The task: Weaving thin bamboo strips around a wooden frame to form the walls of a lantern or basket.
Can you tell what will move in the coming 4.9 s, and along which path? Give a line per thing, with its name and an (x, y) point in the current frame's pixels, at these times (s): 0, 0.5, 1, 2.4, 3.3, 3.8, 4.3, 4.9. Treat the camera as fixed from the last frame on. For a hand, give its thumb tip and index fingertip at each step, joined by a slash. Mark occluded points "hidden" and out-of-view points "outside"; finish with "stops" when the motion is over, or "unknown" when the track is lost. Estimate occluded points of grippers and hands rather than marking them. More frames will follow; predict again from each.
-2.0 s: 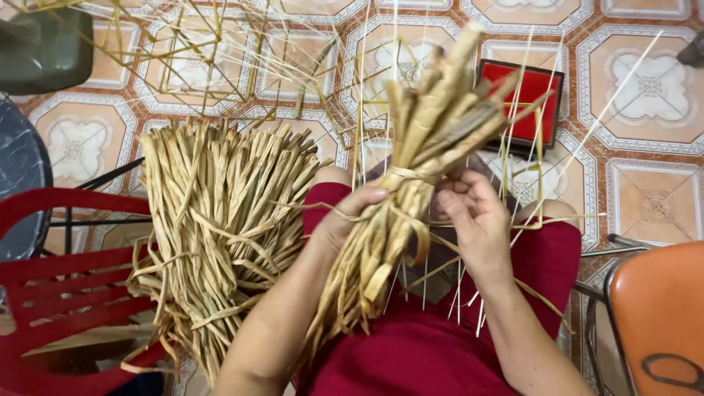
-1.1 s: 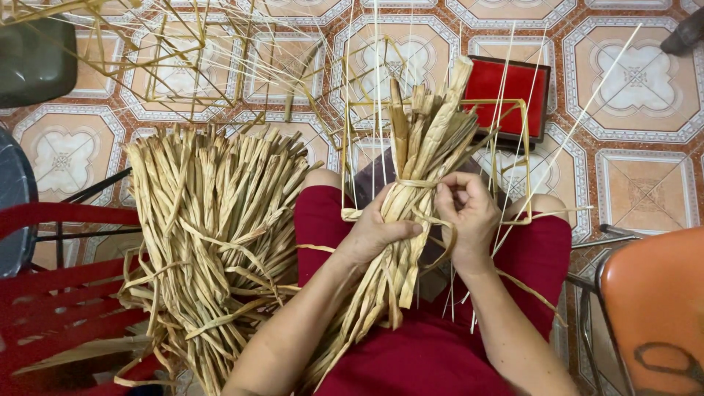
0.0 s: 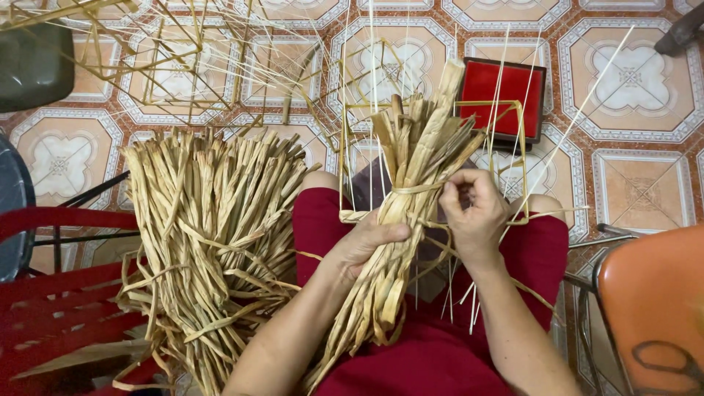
small bundle of dried stalks: (400, 222) (398, 224) (394, 222) (223, 201) (106, 209) (139, 266) (150, 250) (150, 250)
curled dried stalk: (418, 188) (419, 190) (424, 187) hidden (646, 217) (530, 215) (600, 239) (512, 241)
short thin dried stalk: hidden hidden hidden hidden hidden hidden (191, 176) (178, 135)
left hand: (404, 226)/(419, 203) (417, 242)/(422, 205) (413, 237)/(418, 206) (284, 213)/(281, 158) (120, 196)/(93, 167) (214, 225)/(150, 204) (199, 190)/(191, 185) (187, 150)/(198, 150)
right hand: (448, 182)/(451, 184) (444, 183)/(448, 181) (457, 176)/(457, 179) (670, 220)/(661, 211) (660, 216)/(612, 215) (536, 221)/(510, 217) (621, 257)/(605, 246) (511, 243)/(494, 199)

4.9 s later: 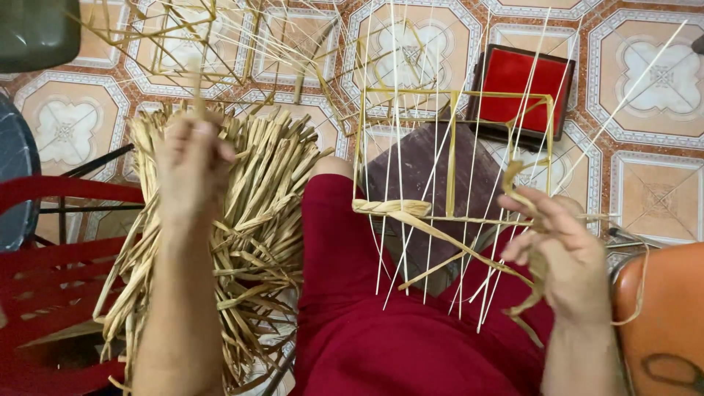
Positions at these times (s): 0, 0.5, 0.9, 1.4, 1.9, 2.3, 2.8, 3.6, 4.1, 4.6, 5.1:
curled dried stalk: (537, 236) (429, 242) (443, 230) (586, 266) (526, 235) (526, 230) (527, 229) (508, 175) (482, 143) (516, 223) (538, 238)
short thin dried stalk: (198, 105) (408, 203) (352, 203) hidden hidden hidden hidden hidden hidden hidden hidden
left hand: (207, 121)/(218, 122) (411, 183)/(423, 188) (359, 170)/(373, 167) (237, 151)/(236, 138) (404, 193)/(402, 189) (405, 206)/(400, 205) (409, 189)/(402, 186) (413, 192)/(405, 192) (410, 187)/(409, 192) (429, 190)/(429, 200) (423, 186)/(416, 168)
right hand: (536, 238)/(522, 192) (444, 260)/(430, 239) (490, 187)/(483, 179) (674, 207)/(671, 188) (430, 204)/(432, 204) (413, 200)/(416, 191) (430, 229)/(443, 220) (434, 195)/(437, 202) (495, 166)/(483, 169) (457, 206)/(458, 200) (439, 210)/(446, 211)

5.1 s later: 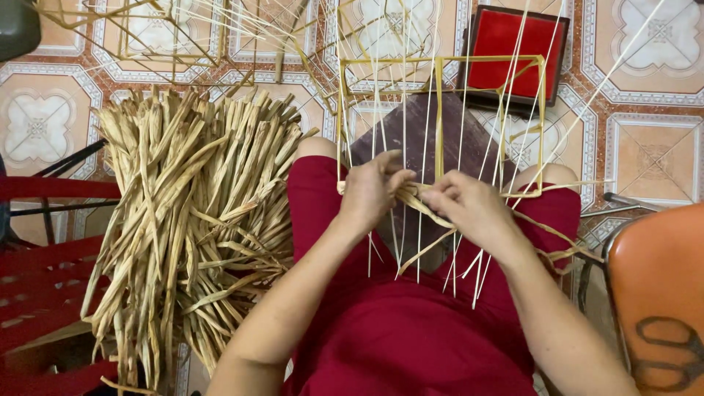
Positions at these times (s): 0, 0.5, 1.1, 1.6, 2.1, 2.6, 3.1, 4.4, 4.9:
curled dried stalk: (528, 220) (539, 219) (506, 124) (552, 176) (472, 195) (480, 183) (496, 125) (539, 197) (545, 176)
left hand: (409, 173)/(401, 155) (423, 188)/(418, 191) (413, 182)/(412, 184) (424, 188)/(430, 183) (396, 162)/(398, 158) (440, 195)/(433, 196) (431, 179)/(422, 183) (433, 203)/(448, 187) (455, 192)/(446, 194)
right hand: (427, 196)/(435, 197) (440, 181)/(445, 173) (450, 147)/(446, 149) (464, 181)/(463, 171) (480, 204)/(488, 205) (485, 183)/(487, 174) (438, 178)/(437, 170) (519, 222)/(511, 215) (643, 185)/(627, 178)

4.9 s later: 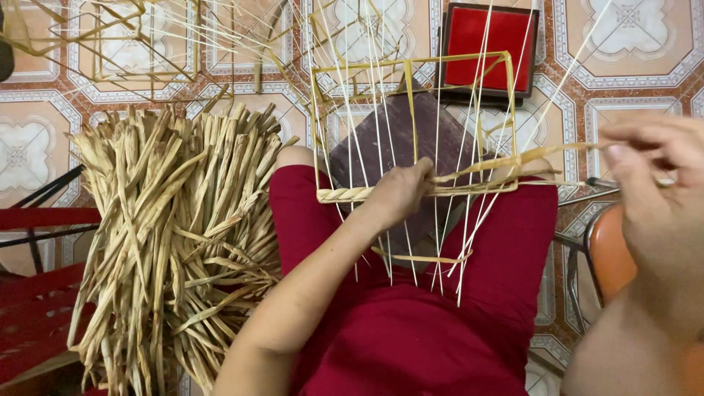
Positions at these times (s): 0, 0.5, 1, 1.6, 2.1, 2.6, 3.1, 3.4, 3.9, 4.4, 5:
curled dried stalk: (517, 160) (516, 139) (494, 186) (374, 237) (374, 214) (497, 173) (473, 190) (456, 194) (497, 147) (468, 184) (481, 185)
left hand: (433, 183)/(425, 185) (428, 180)/(422, 178) (428, 173)/(425, 179) (418, 151)/(427, 155) (426, 161)/(429, 165) (440, 180)/(442, 182) (435, 172)/(437, 179) (435, 172)/(439, 174) (446, 179)/(439, 181) (448, 182)/(443, 186) (445, 166)/(446, 176)
right hand: (607, 161)/(592, 155) (434, 164)/(436, 140) (500, 164)/(499, 173) (468, 190)/(454, 188) (446, 190)/(437, 183) (486, 161)/(481, 138) (479, 194)/(490, 185) (457, 208)/(462, 206) (462, 180)/(458, 172) (499, 154)/(480, 155) (488, 189)/(497, 175)

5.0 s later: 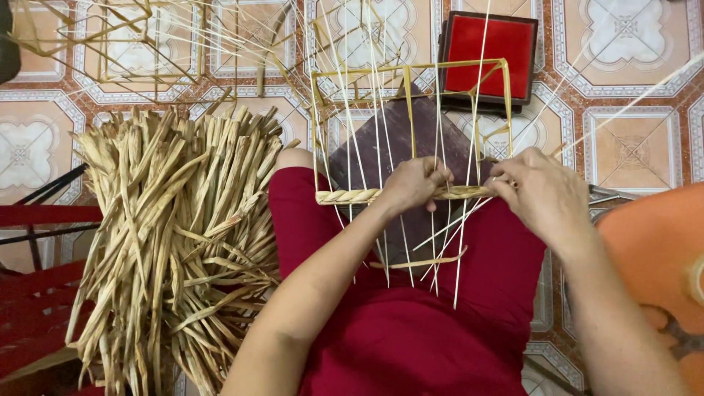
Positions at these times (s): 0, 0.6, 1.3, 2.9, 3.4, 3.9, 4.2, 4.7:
curled dried stalk: (484, 191) (494, 212) (506, 219) (506, 219) hidden hidden hidden hidden
long flat dried stalk: hidden hidden hidden hidden (611, 228) (611, 221) (593, 197) (510, 191)
left hand: (448, 171)/(448, 181) (356, 147)/(363, 139) (237, 171)/(242, 167) (399, 203)/(399, 197) (447, 178)/(446, 179) (454, 182)/(447, 184) (447, 172)/(444, 176) (464, 179)/(460, 185)
right hand: (491, 195)/(500, 181) (548, 246)/(547, 240) (356, 188)/(347, 183) unknown

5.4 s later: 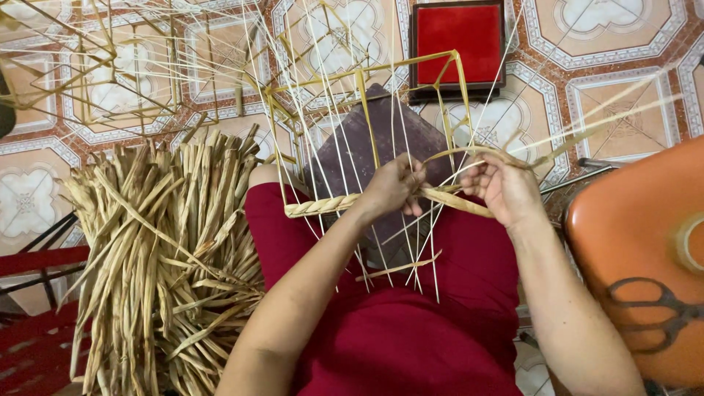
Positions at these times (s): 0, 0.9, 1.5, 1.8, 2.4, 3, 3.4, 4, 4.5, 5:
long flat dried stalk: (468, 206) (500, 218) (488, 177) (487, 132) (497, 136) (509, 130) (538, 122) (481, 179) (499, 162) (498, 176)
left hand: (421, 170)/(422, 174) (429, 167)/(432, 171) (440, 176)/(438, 179) (443, 176)/(436, 182) (438, 174)/(439, 180) (440, 172)/(438, 179) (452, 174)/(456, 174) (438, 163)/(441, 168) (438, 166)/(444, 169) (445, 165)/(446, 172)
right hand: (485, 153)/(472, 156) (500, 187)/(504, 187) (475, 183)/(474, 176) (465, 171)/(466, 167) (501, 132)/(488, 136) (513, 141)/(498, 142) (476, 151)/(472, 150) (487, 180)/(495, 179) (450, 196)/(458, 184) (453, 203)/(465, 200)

